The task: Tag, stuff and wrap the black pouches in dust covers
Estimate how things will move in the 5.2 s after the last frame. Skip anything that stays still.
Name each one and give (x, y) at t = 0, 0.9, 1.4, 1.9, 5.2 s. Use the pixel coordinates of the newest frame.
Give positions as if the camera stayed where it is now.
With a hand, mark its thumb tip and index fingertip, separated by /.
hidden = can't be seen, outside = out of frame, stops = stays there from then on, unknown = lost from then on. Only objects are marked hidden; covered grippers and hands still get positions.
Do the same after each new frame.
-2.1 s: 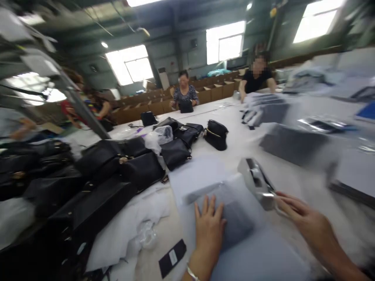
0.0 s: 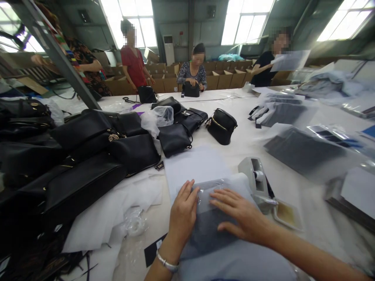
black pouch wrapped in white tissue: (212, 219) (208, 176) (254, 133) (323, 156) (304, 134)
left hand: (195, 197)/(202, 186) (177, 181)/(173, 168) (206, 149)/(200, 138) (219, 169)/(213, 159) unknown
right hand: (221, 226)/(210, 202) (217, 177)/(206, 161) (263, 141)/(255, 128) (315, 155)/(313, 145) unknown

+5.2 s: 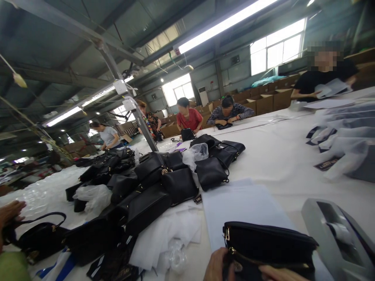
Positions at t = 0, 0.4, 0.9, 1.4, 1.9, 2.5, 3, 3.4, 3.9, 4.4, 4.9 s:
black pouch with gold zipper and tag: hidden hidden hidden (271, 252) (266, 254) (266, 258) (267, 255) (271, 261) (267, 254) stops
small white tissue piece: hidden hidden hidden hidden hidden (160, 237) (175, 227) (220, 280) outside outside outside

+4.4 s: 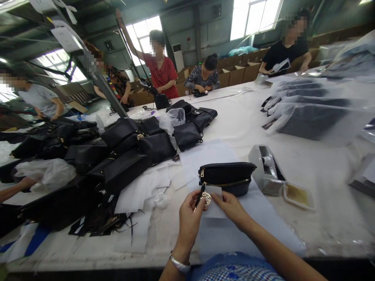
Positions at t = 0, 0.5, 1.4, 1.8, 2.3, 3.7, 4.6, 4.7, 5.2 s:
small white tissue piece: (214, 203) (210, 202) (200, 200) (200, 200) (202, 199) (201, 200) stops
strip of clear tape: hidden hidden hidden hidden hidden hidden (275, 181) (270, 193) (240, 199)
left hand: (205, 198)/(202, 191) (187, 188)/(184, 182) (201, 196)/(204, 196) (203, 202)/(199, 189) (196, 209)/(199, 190) (206, 204)/(199, 190) (206, 203)/(200, 194) stops
right hand: (211, 194)/(208, 197) (207, 193)/(204, 197) (206, 196)/(204, 195) (204, 195)/(205, 202) (203, 197)/(207, 204) (207, 194)/(209, 208) (283, 184)/(279, 184) (280, 188)/(275, 190) (242, 205)/(240, 208)

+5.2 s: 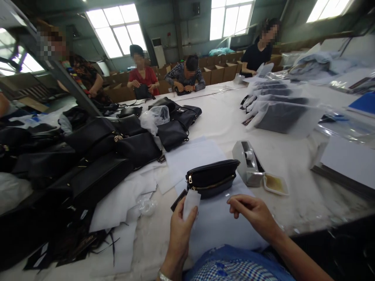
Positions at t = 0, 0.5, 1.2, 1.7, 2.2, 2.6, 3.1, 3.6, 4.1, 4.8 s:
black pouch with gold zipper and tag: (212, 178) (214, 178) (208, 175) stops
strip of clear tape: (228, 197) (199, 203) hidden hidden hidden hidden hidden hidden hidden hidden
strip of clear tape: hidden hidden hidden hidden hidden hidden hidden hidden (252, 186) (196, 222)
left hand: (196, 206)/(190, 195) (195, 209)/(193, 198) (196, 210)/(192, 199) (197, 210)/(191, 197) (197, 207)/(190, 195) (200, 208)/(198, 202) (196, 222)/(190, 211) (193, 218)/(188, 210) (193, 218)/(187, 210) (193, 222)/(188, 210)
right hand: (230, 202)/(228, 205) (200, 201)/(201, 209) (190, 201)/(187, 206) (198, 200)/(197, 210) (201, 202)/(197, 200) (196, 226)/(198, 230) (200, 223)/(200, 227) (256, 166)/(253, 168) (257, 184)/(254, 185) (197, 220)/(200, 231)

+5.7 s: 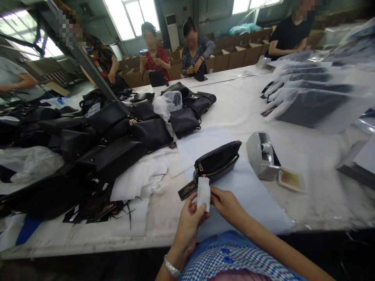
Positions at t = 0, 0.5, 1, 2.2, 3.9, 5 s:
black pouch with gold zipper and tag: (217, 162) (217, 162) (217, 161) (222, 179) hidden (222, 180)
small white tissue piece: (203, 194) (203, 191) (203, 184) hidden hidden hidden
large white tissue sheet: (229, 184) (229, 184) (229, 184) (229, 184) (211, 141) (238, 167)
left hand: (205, 204)/(200, 194) (205, 202)/(192, 189) (210, 187)/(187, 169) (213, 186)/(199, 169) unknown
right hand: (209, 196)/(203, 196) (198, 198)/(196, 197) (235, 152)/(250, 129) (244, 182)/(241, 168) (214, 136)/(213, 136) (246, 171)/(235, 170)

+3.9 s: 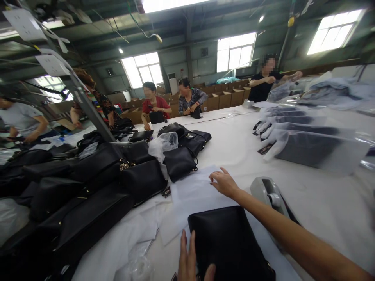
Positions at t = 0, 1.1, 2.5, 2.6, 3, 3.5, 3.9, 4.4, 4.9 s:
large white tissue sheet: (208, 197) (251, 268) outside outside outside outside (243, 269) (238, 257) (237, 252)
right hand: (213, 182)/(211, 182) (259, 246)/(244, 242) outside outside (267, 268)/(264, 269) (255, 279)/(243, 241) (250, 237)/(242, 240) (251, 237)/(244, 237) (239, 228)/(243, 232)

